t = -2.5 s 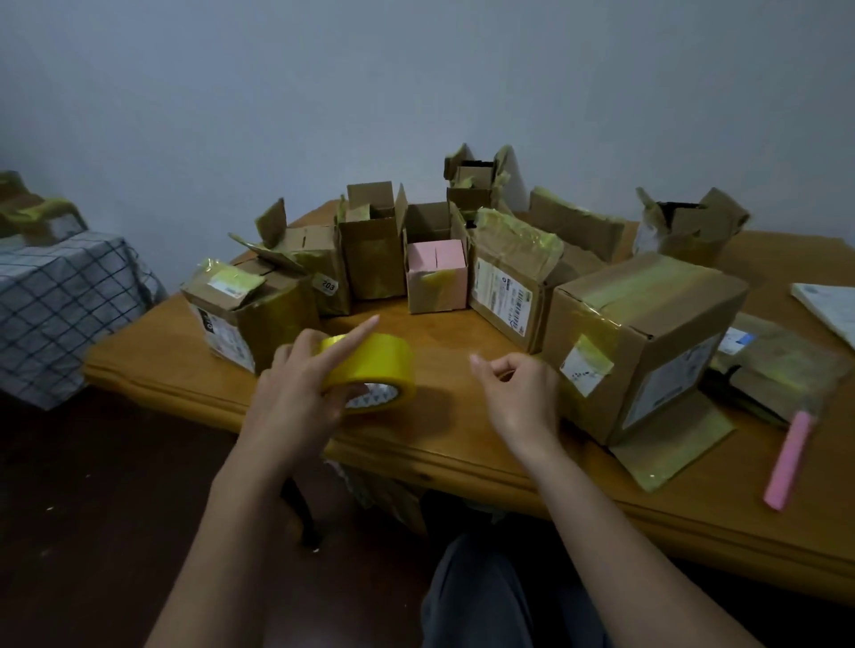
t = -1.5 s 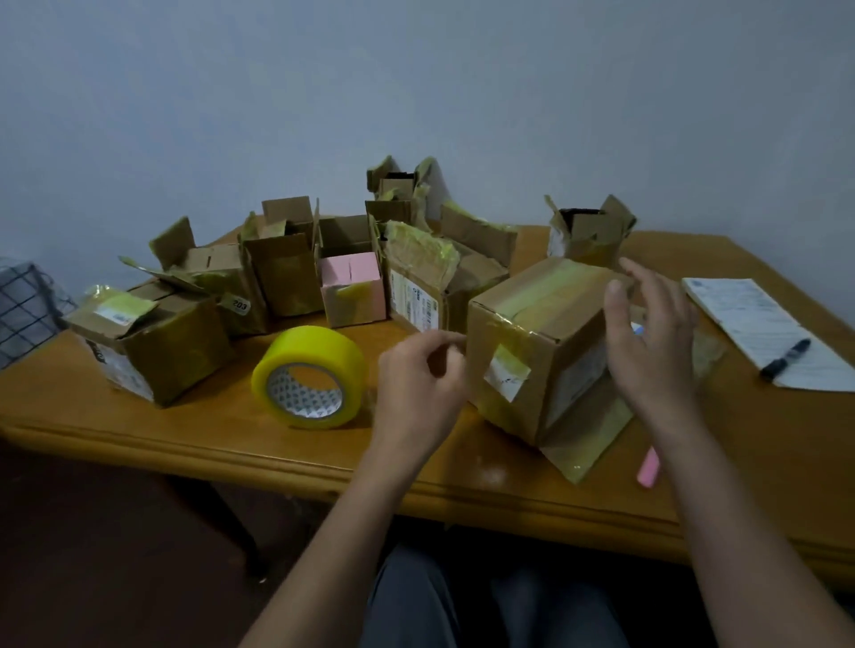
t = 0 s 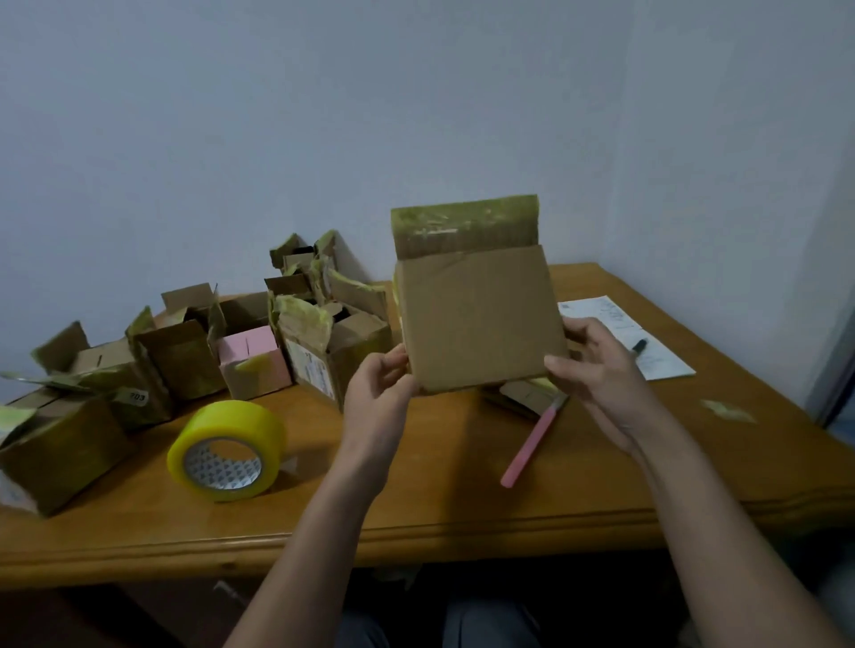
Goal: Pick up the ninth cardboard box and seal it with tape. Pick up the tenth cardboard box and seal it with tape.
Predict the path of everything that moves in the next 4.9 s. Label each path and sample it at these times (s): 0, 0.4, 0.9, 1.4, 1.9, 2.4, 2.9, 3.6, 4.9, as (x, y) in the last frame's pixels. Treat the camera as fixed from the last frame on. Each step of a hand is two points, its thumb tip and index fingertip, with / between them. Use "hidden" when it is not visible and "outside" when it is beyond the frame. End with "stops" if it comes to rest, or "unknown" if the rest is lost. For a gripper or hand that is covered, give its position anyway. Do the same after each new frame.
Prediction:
large plain cardboard box: (478, 310) (502, 307) (534, 297) (564, 313) (571, 307) (591, 295) (510, 316) stops
cardboard box with black VIP print and shipping label: (524, 397) (524, 397) (524, 397) (524, 397) (500, 344) (461, 267) (394, 331) (334, 382) (326, 426)
left hand: (423, 374)/(417, 357) (443, 331)/(432, 303) (451, 337)/(435, 320) (460, 381)/(459, 376) (459, 355)/(457, 354) (418, 290)/(417, 287) (342, 323)/(341, 320) (311, 342)/(303, 357) (295, 406)/(304, 396)
right hand: (538, 357)/(544, 322) (552, 331)/(563, 293) (552, 324)/(594, 289) (551, 345)/(595, 317) (554, 340)/(601, 319) (563, 335)/(615, 320) (512, 359)/(536, 333) (420, 374)/(414, 392) (391, 366)/(378, 360)

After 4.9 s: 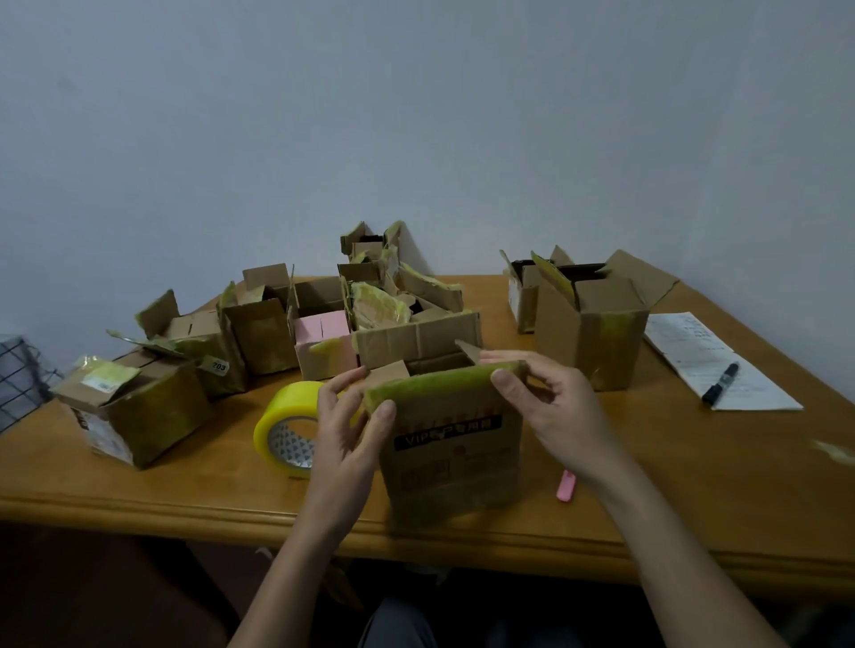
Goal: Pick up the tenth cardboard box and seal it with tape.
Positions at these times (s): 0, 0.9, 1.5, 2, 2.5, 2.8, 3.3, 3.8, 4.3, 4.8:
yellow tape roll: (291, 428) (291, 428) (291, 428) (291, 428) (291, 428) (309, 428) (289, 427) (285, 427) (283, 427) (263, 422)
cardboard box with black VIP print and shipping label: (444, 425) (451, 420) (450, 446) (456, 446) (464, 437) stops
left hand: (392, 397)/(399, 388) (393, 385)/(404, 371) (392, 408)/(408, 396) (393, 406)/(411, 398) (291, 396)/(293, 380) (290, 452)/(266, 406) (262, 446)/(266, 419) (255, 447)/(256, 418) (252, 449)/(251, 418) (238, 448)/(241, 423)
right hand: (499, 368)/(475, 360) (499, 370)/(484, 355) (501, 394)/(484, 388) (504, 388)/(484, 383) (449, 378)/(413, 357) (362, 481)/(345, 438) (363, 456)/(355, 425) (350, 451)/(337, 436) (347, 457)/(329, 442) (346, 436)/(326, 438)

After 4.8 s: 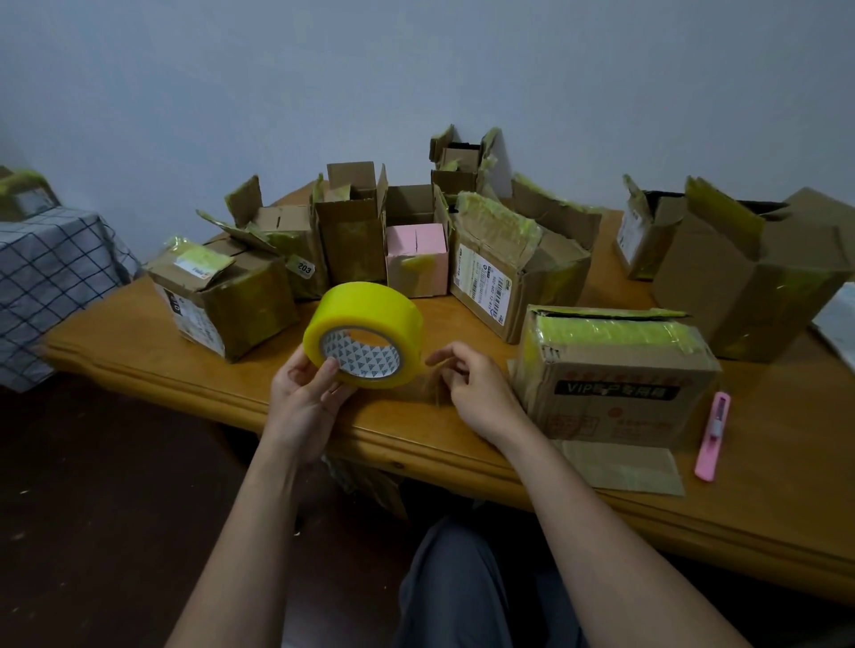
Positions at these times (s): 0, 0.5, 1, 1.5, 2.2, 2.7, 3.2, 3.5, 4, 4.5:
yellow tape roll: (363, 335) (343, 323) (344, 233) (589, 191) (613, 258) (603, 283) (611, 284) (608, 283) (574, 282) (467, 336)
cardboard box with black VIP print and shipping label: (615, 383) (615, 383) (615, 383) (615, 383) (615, 383) (615, 383) (607, 400) (587, 397) (575, 397) (604, 383)
left hand: (337, 358)/(338, 332) (312, 350)/(314, 323) (303, 271)/(317, 248) (530, 228)/(545, 186) (574, 281)/(547, 232) (567, 308)/(540, 255) (573, 307)/(553, 255) (571, 304)/(552, 258) (526, 291)/(524, 229) (431, 342)/(418, 288)
right hand: (446, 364)/(426, 363) (450, 353)/(416, 339) (504, 287)/(494, 274) (751, 267)/(739, 271) (711, 306)/(703, 298) (661, 352)/(666, 336) (657, 388)/(669, 306) (606, 400)/(657, 298) (582, 402)/(610, 302) (507, 397)/(560, 297)

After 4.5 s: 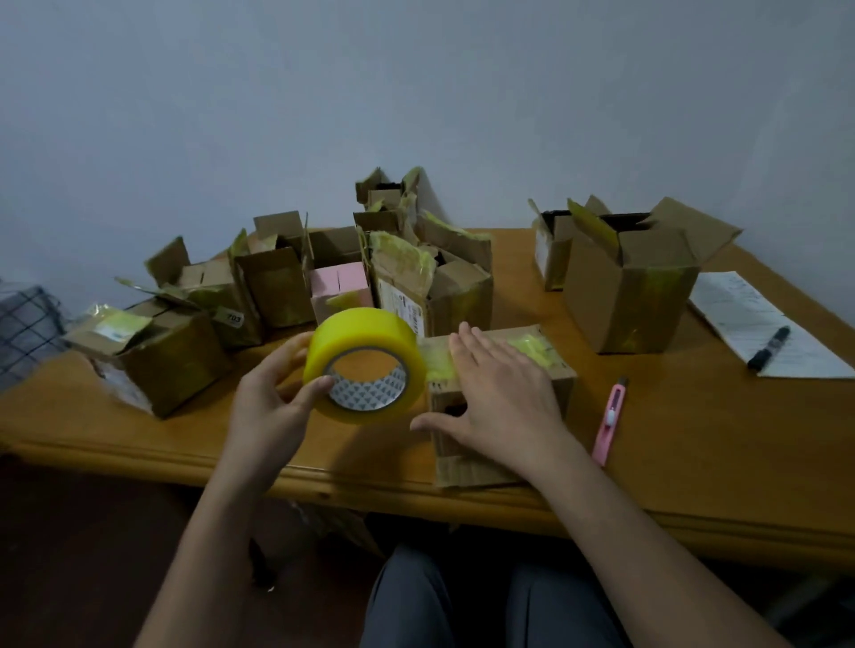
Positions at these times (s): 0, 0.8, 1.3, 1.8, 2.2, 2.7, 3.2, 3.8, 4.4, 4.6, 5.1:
yellow tape roll: (365, 365) (382, 427) (403, 420) (394, 430) (397, 428) (391, 428) (395, 429) (399, 430) (393, 432) stops
cardboard box with black VIP print and shipping label: (497, 390) (502, 376) (514, 370) (513, 364) (508, 363) stops
pink utility knife: (609, 424) (609, 424) (609, 424) (609, 424) (609, 424) (609, 424) (586, 430) (561, 320) (515, 378) (503, 397) (494, 374)
left hand: (332, 374)/(316, 327) (396, 350)/(391, 381) (420, 359)/(426, 359) (422, 352)/(425, 372) (432, 360)/(426, 378) (435, 364)/(431, 369) (435, 364)/(415, 358) (434, 364)/(421, 359) (427, 360)/(419, 367) stops
right hand: (400, 416)/(449, 319) (448, 388)/(442, 324) (439, 349)/(459, 331) (442, 359)/(462, 327) (456, 360)/(460, 321) (624, 423)/(583, 395) (598, 421)/(596, 418) (536, 330)/(538, 321) (471, 369)/(469, 372) (461, 396)/(466, 396) (450, 373)/(454, 370)

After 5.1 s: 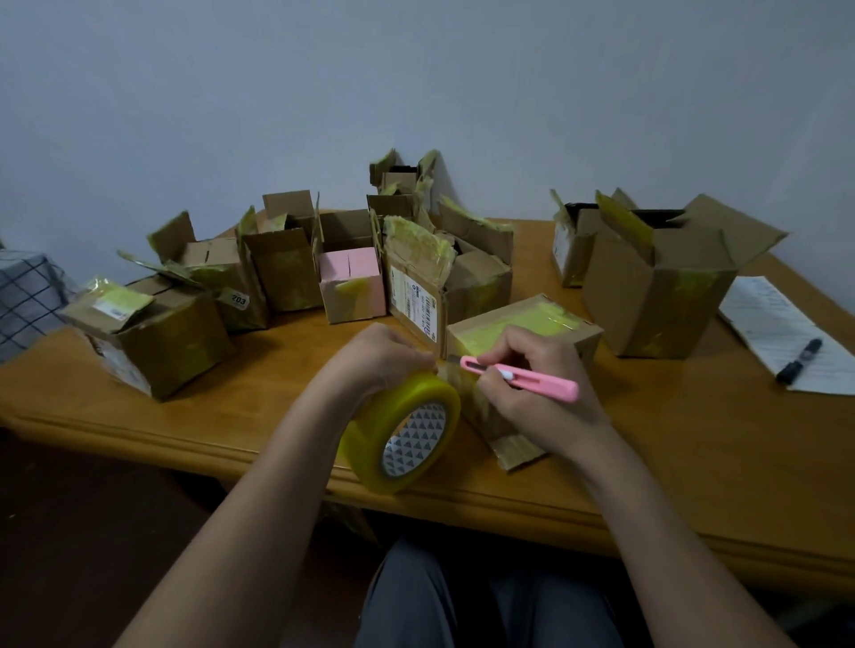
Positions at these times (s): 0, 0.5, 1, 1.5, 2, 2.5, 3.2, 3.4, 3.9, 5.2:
yellow tape roll: (402, 432) (396, 435) (390, 434) (393, 445) (374, 445) (297, 383) (288, 365) (280, 363) stops
cardboard box with black VIP print and shipping label: (521, 361) (521, 361) (521, 361) (521, 361) (521, 361) (521, 361) (521, 361) (521, 361) (514, 362) (509, 391)
pink utility knife: (520, 378) (579, 361) (649, 432) (660, 433) stops
left hand: (438, 353)/(435, 365) (427, 355)/(423, 373) (426, 356)/(425, 374) (413, 358)/(425, 373) (368, 349)/(355, 302) (258, 411)/(235, 349) (251, 364)/(278, 300) (260, 364)/(268, 294) (485, 353)/(457, 323) (461, 374)/(454, 368)
right hand: (471, 373)/(475, 371) (528, 346)/(529, 354) (675, 443)/(649, 397) (461, 371)/(454, 341) (399, 356)/(408, 375) (347, 353)/(345, 381) (368, 384)/(390, 356) (372, 372)/(377, 355) (572, 313)/(566, 301) (571, 399)/(578, 349)

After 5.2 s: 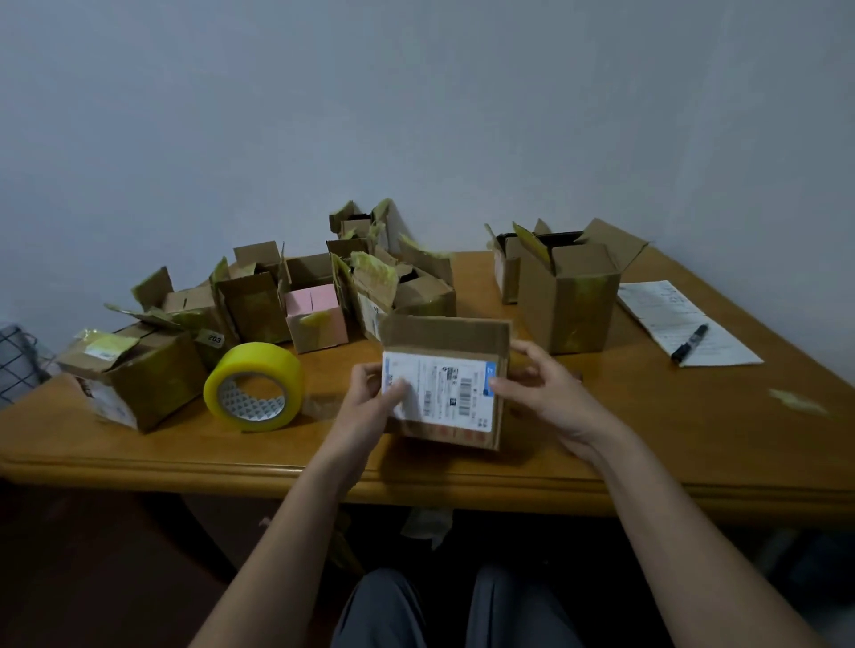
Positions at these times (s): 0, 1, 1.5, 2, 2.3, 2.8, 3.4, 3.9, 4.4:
large plain cardboard box: (569, 294) (569, 294) (569, 294) (573, 274) (572, 300) (551, 265) (507, 246) (494, 240) (494, 240)
cardboard box with black VIP print and shipping label: (445, 385) (483, 221) (470, 306) (468, 323) stops
small open cardboard box: (505, 265) (505, 265) (505, 265) (505, 265) (505, 265) (486, 237) (433, 251) (414, 256) (414, 256)
left hand: (401, 372)/(398, 370) (392, 303)/(368, 270) (381, 320)/(368, 285) (418, 214)/(394, 202) (484, 209)/(472, 226) (462, 234)/(456, 238) (399, 252)/(400, 254) (391, 231)/(376, 241) (333, 208)/(325, 217)
right hand: (481, 378)/(490, 342) (458, 244)/(485, 210) (459, 311)/(472, 278) (585, 218)/(620, 202) (614, 252)/(615, 262) (591, 232)/(587, 232) (543, 225)/(547, 232) (464, 179)/(476, 168) (373, 195)/(374, 192)

